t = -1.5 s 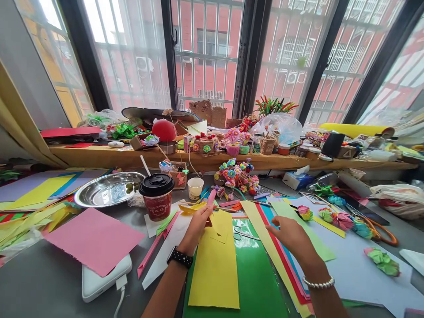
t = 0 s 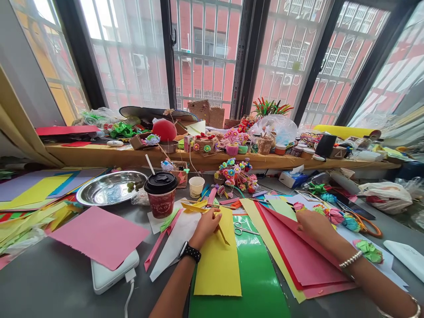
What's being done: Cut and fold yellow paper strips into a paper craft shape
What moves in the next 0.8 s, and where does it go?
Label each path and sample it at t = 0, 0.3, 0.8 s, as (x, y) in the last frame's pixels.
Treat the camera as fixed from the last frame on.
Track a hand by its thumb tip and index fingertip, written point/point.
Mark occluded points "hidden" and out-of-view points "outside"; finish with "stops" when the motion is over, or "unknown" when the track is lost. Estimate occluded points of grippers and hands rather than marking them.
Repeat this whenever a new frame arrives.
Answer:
large red paper sheet: (297, 249) (296, 248) (286, 251)
pale blue paper sheet: (358, 247) (357, 245) (350, 260)
right hand: (302, 224)/(301, 225) (298, 219)/(291, 220) (278, 239)/(277, 235)

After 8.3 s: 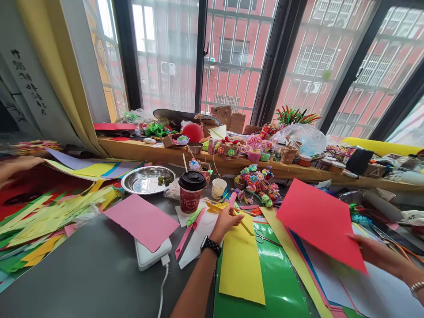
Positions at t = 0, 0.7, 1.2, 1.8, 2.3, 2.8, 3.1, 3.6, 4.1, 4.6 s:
large red paper sheet: (319, 223) (308, 224) (307, 231) (304, 226) (308, 231) (312, 231) (319, 228) (322, 220) (330, 252) (318, 247)
green, yellow and pink paper flower: hidden hidden hidden (297, 221) (303, 233) (315, 238) (317, 235) (322, 230) (345, 250) (326, 250)
right hand: (350, 229)/(347, 236) (337, 221)/(330, 221) (321, 227)/(320, 224) (300, 224)/(304, 208) (300, 244)/(307, 225) (319, 265)/(317, 235) (318, 255)/(304, 240) (333, 244)/(317, 229) (363, 291)/(340, 272) (335, 290)/(323, 253)

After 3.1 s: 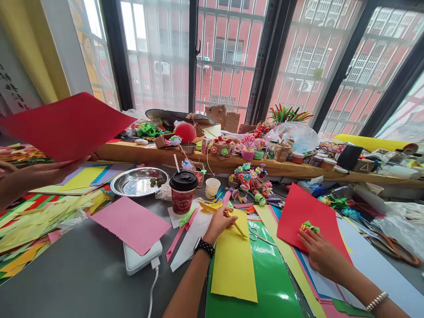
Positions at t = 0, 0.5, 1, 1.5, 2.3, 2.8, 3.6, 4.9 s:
narrow folded yellow paper strip: (237, 227) (238, 228) (238, 228) (236, 228) (235, 218) (232, 209) (233, 209) (238, 212)
large red paper sheet: (310, 224) (313, 216) (319, 247) (309, 243) (314, 239) stops
green, yellow and pink paper flower: (309, 231) (314, 226) (335, 244) (317, 245) (325, 243) stops
left hand: (238, 217)/(232, 213) (238, 217)/(232, 213) (239, 217)/(233, 213) (239, 217)/(232, 213) (235, 207)/(227, 206) stops
right hand: (310, 250)/(297, 237) (325, 239)/(309, 225) (352, 284)/(330, 266) (326, 284)/(315, 248) (242, 220)/(239, 217) (237, 213)/(235, 213) (240, 213)/(238, 215) (239, 215)/(239, 219)

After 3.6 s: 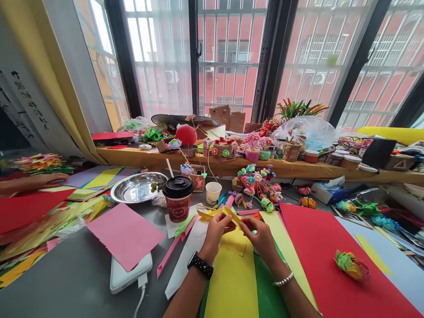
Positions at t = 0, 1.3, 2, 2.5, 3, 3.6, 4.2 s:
narrow folded yellow paper strip: (233, 217) (238, 221) (235, 220) (232, 220) (241, 221) (238, 221) (218, 202)
left hand: (235, 215)/(233, 217) (238, 215)/(237, 218) (235, 213)/(236, 216) (231, 211)/(233, 214) (240, 221)/(239, 226) (246, 226)/(243, 234) (219, 206)/(221, 202)
right hand: (240, 222)/(239, 224) (239, 224)/(241, 229) (239, 226)/(242, 230) (239, 227)/(241, 232) (250, 218)/(250, 221) (246, 220)/(247, 230) (257, 212)/(251, 223)

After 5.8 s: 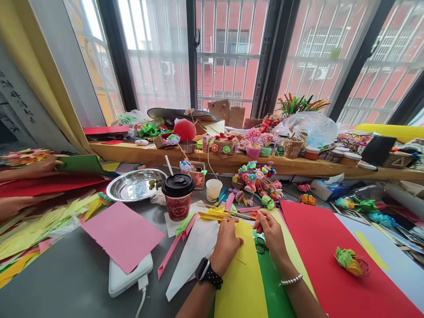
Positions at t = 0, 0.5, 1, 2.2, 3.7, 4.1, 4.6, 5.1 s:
small yellow paper rectangle: (241, 242) (244, 238) (250, 228) (251, 233) (257, 235) stops
left hand: (239, 240)/(240, 221) (239, 220)/(242, 219) (238, 212)/(236, 211) (246, 216)/(244, 216) (246, 216)/(244, 219) (245, 216)/(244, 219) (242, 213)/(241, 215) (245, 216)/(243, 217)
right hand: (258, 211)/(255, 213) (260, 211)/(256, 213) (256, 213)/(247, 216) (242, 225)/(240, 219) (246, 219)/(246, 224) (246, 219)/(248, 227) (243, 224)/(245, 232) (243, 224)/(247, 233)

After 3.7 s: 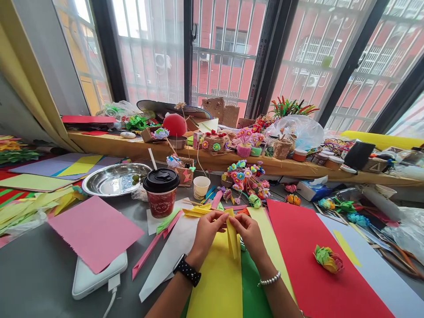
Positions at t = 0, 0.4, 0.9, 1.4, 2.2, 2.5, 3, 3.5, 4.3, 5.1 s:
small yellow paper rectangle: (232, 233) (232, 233) (230, 228) (231, 229) (226, 223) (227, 220) (227, 215) (226, 213) (234, 233) (235, 237)
left hand: (230, 215)/(229, 218) (230, 215)/(229, 218) (226, 212)/(226, 214) (229, 215)/(228, 216) (223, 210)/(222, 212) (227, 213)/(226, 217) (229, 216)/(228, 218) (227, 214)/(225, 216) (236, 226)/(233, 230) (238, 231)/(236, 234)
right hand: (230, 219)/(230, 224) (230, 218)/(233, 227) (227, 223)/(229, 231) (227, 223)/(231, 232) (228, 223)/(229, 230) (230, 220)/(229, 226) (234, 218)/(232, 222) (229, 221)/(230, 227) (238, 215)/(235, 219) (240, 214)/(240, 222)

